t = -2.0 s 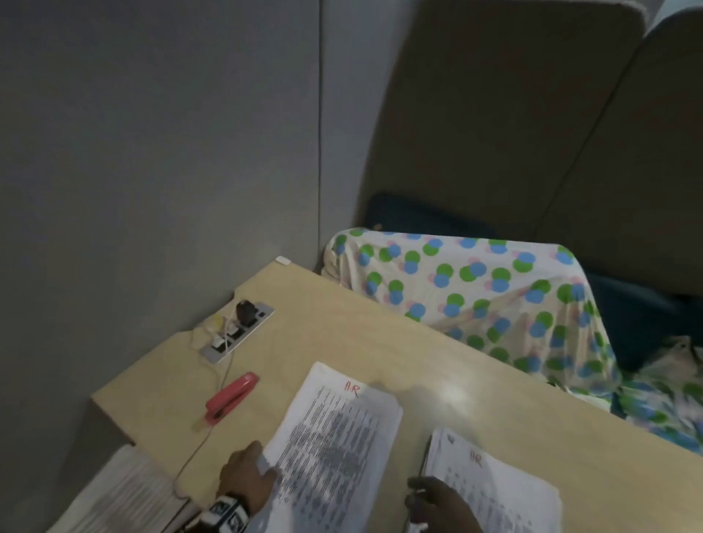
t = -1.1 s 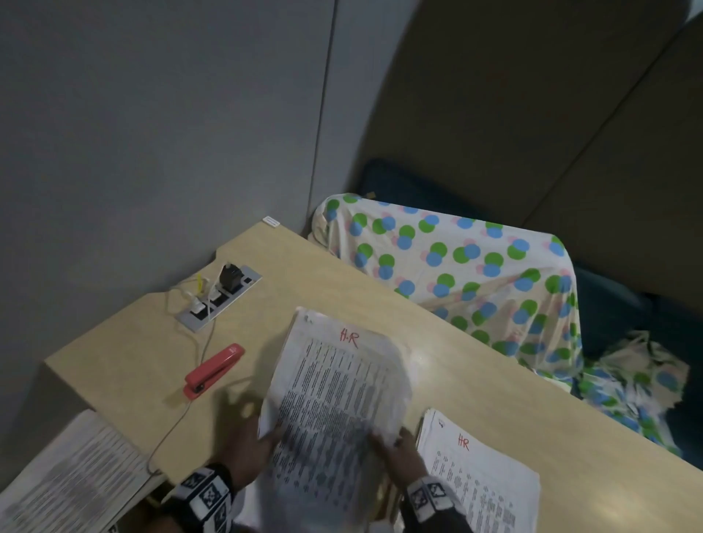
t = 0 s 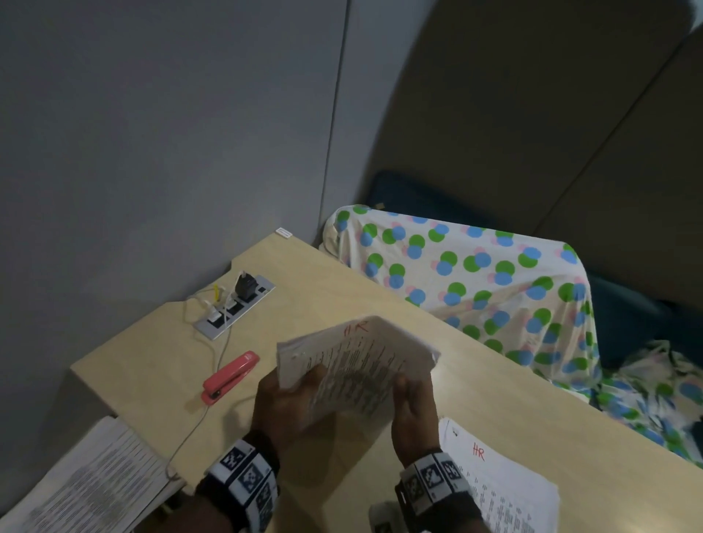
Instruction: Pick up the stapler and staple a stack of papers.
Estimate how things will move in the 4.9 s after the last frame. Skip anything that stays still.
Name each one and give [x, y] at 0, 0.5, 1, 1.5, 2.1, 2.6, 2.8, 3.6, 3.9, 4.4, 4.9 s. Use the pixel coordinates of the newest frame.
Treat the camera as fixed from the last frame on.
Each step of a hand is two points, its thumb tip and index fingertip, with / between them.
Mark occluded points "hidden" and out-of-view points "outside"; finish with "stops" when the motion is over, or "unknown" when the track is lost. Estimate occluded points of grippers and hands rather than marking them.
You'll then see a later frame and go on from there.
red stapler: [230, 377] [230, 377] [233, 372] [307, 380] [425, 480] [413, 485] [411, 487] [445, 336] [436, 338] [444, 341] [499, 416]
paper stack marked HR: [354, 371] [334, 406] [336, 464] [332, 460] [343, 457] [344, 449] [341, 452] [371, 419] [346, 435] [341, 465] [320, 454]
left hand: [324, 371]/[317, 352] [281, 340]/[289, 354] [223, 403]/[211, 401] [294, 396]/[285, 397] [321, 411]/[302, 403] [331, 393]/[314, 390] [338, 387]/[330, 391] [389, 373]/[389, 392] [386, 378]/[389, 391] [400, 392]/[401, 403] [307, 378]/[304, 375]
right hand: [398, 378]/[399, 359] [399, 383]/[399, 383] [397, 444]/[403, 449] [372, 422]/[392, 412] [411, 453]/[410, 468] [402, 464]/[400, 473] [400, 464]/[400, 471] [450, 311]/[432, 304] [436, 314]/[411, 335] [452, 304]/[427, 341] [483, 396]/[481, 403]

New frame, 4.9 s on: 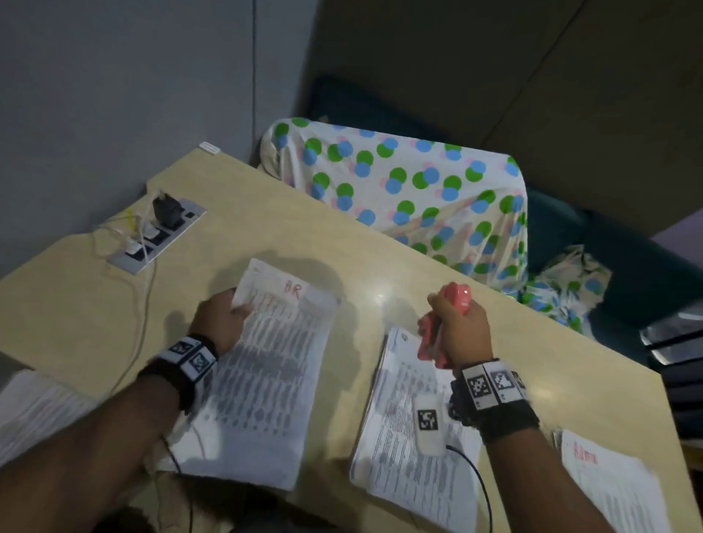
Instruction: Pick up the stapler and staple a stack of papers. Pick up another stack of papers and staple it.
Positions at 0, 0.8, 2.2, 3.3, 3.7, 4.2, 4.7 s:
red stapler: [445, 316] [487, 438] [538, 401] [562, 380] [559, 380] [557, 388] [559, 392]
paper stack marked HR: [415, 431] [453, 425] [554, 387] [563, 369] [550, 363] [550, 364] [570, 383]
left hand: [252, 303]/[249, 300] [395, 400]/[363, 390] [451, 360]/[446, 316] [456, 320]/[442, 298] [453, 327]/[429, 310] [447, 326]/[425, 307] [432, 344]/[418, 327]
right hand: [431, 299]/[429, 306] [465, 440]/[473, 447] [501, 388]/[517, 377] [531, 360]/[554, 338] [530, 363]/[539, 359] [528, 371]/[544, 366] [530, 375]/[547, 366]

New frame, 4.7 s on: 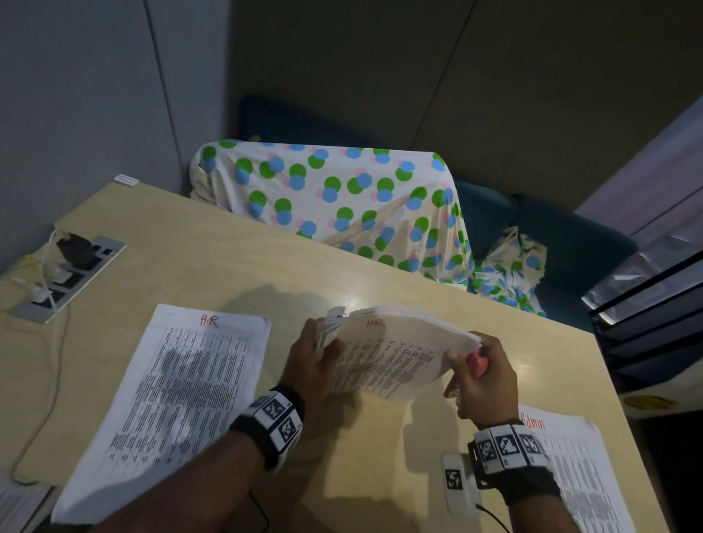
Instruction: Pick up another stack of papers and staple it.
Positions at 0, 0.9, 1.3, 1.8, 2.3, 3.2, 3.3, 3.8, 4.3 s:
red stapler: [476, 366] [502, 325] [396, 294] [385, 307] [374, 304] [377, 309] [379, 308] [403, 302] [453, 401]
paper stack marked HR: [393, 354] [382, 364] [367, 373] [357, 375] [351, 375] [360, 369] [359, 368] [375, 359] [370, 353]
left hand: [338, 342]/[333, 328] [336, 333]/[339, 334] [345, 335]/[346, 344] [342, 331]/[339, 343] [341, 326]/[345, 337] [348, 339]/[348, 335] [349, 338]/[345, 348] [356, 323]/[352, 326] [345, 306]/[343, 321]
right hand: [451, 355]/[461, 344] [499, 287]/[556, 280] [368, 278]/[391, 270] [364, 279]/[392, 271] [350, 283]/[375, 274] [383, 262]/[373, 288] [378, 266]/[371, 291] [430, 245]/[419, 259] [422, 390]/[436, 384]

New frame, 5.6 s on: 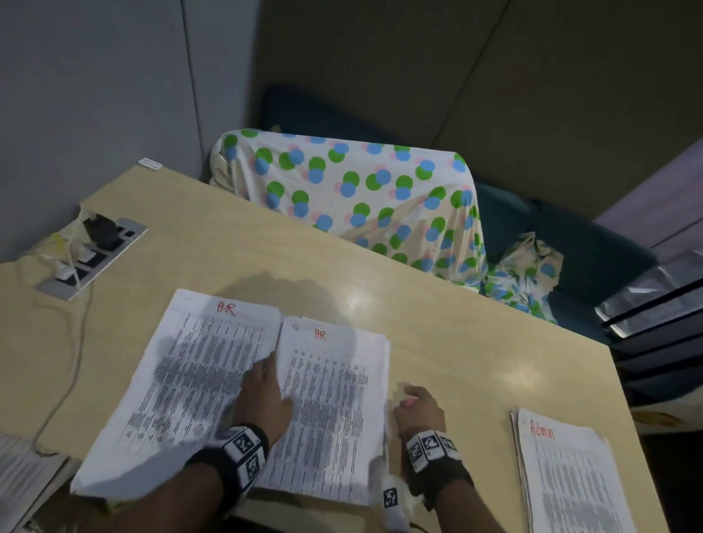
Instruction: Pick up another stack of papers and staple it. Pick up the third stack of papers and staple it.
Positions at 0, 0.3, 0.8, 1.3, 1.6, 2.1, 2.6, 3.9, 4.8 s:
red stapler: [408, 403] [512, 454] hidden hidden hidden [549, 500] [597, 450] [611, 451] [664, 420]
paper stack marked Admin: [573, 478] [573, 478] [573, 478] outside [680, 489] [645, 442] [649, 428] [684, 464] [595, 430]
left hand: [293, 391]/[275, 353] [364, 408]/[367, 385] [459, 454]/[455, 439] [496, 460]/[484, 457] [486, 449]/[468, 442] [483, 409]/[470, 386] [522, 398]/[517, 378] [524, 385]/[510, 373] [503, 380]/[507, 378]
right hand: [404, 407]/[402, 392] [494, 463]/[508, 449] outside outside/[593, 532] [551, 502]/[561, 496] [536, 468]/[545, 465] [574, 415]/[582, 417] [584, 422]/[589, 408] [693, 384]/outside

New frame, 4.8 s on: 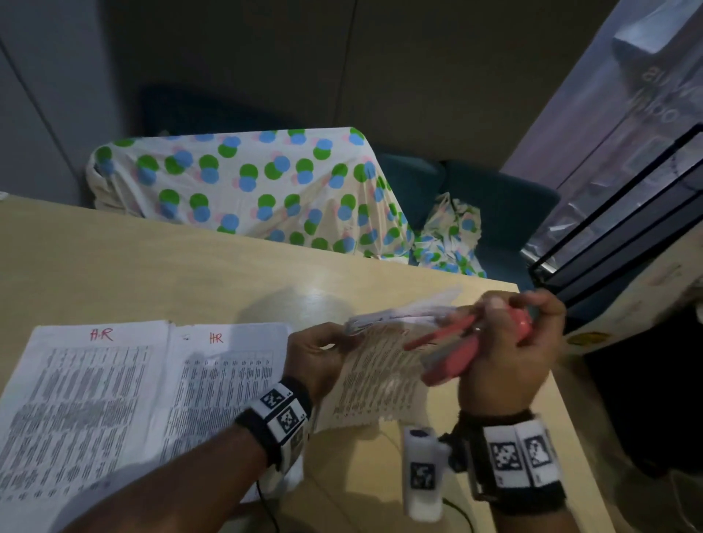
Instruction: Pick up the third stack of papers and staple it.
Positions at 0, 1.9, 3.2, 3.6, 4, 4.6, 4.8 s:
red stapler: [470, 341] [412, 314] [531, 321] [381, 364] [329, 397] [303, 406] [241, 390]
paper stack marked Admin: [382, 368] [383, 385] [376, 352] [289, 320] [231, 367] [221, 413] [200, 415]
left hand: [364, 340]/[365, 336] [393, 366]/[363, 353] [349, 297]/[356, 295] [237, 242]/[236, 233] [172, 279]/[176, 276] [193, 385]/[158, 358] [242, 387]/[229, 352]
right hand: [491, 301]/[521, 302] [407, 269]/[406, 289] [496, 303]/[524, 289] [352, 329]/[357, 317] [292, 352]/[289, 348] [291, 365]/[295, 364] [250, 349]/[251, 357]

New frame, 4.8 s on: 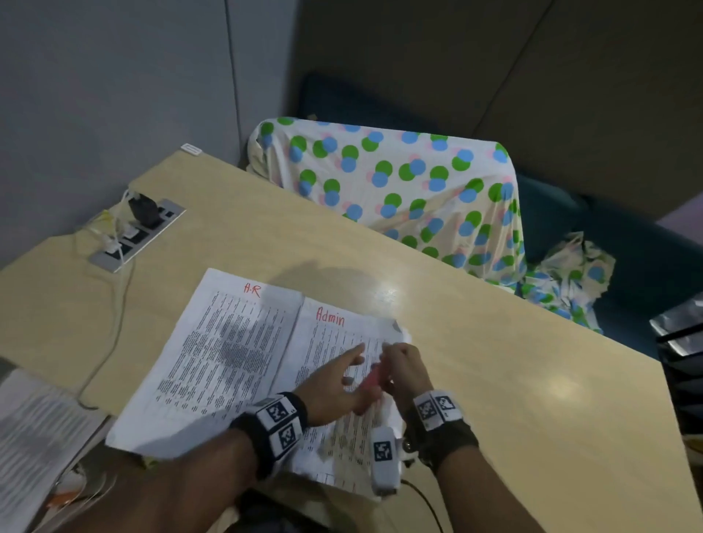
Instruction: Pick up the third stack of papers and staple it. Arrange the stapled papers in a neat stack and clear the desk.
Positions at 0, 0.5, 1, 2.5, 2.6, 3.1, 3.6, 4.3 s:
red stapler: [371, 385] [145, 307] [136, 318] [125, 334] stops
paper stack marked Admin: [335, 396] [334, 391] [344, 390] [248, 366] [249, 368] [239, 381] [225, 359] [213, 351]
left hand: [381, 385]/[365, 344] [156, 307]/[152, 315] [132, 323]/[126, 318] [228, 354]/[209, 332] [224, 358]/[204, 335] [215, 362]/[208, 341] [182, 361]/[169, 324] [197, 328]/[195, 290]
right hand: [383, 347]/[383, 356] [368, 374]/[404, 375] [361, 400]/[396, 411] [275, 342]/[300, 351] [290, 338]/[304, 348] [290, 342]/[298, 350] [266, 337]/[295, 344] [279, 357]/[293, 343]

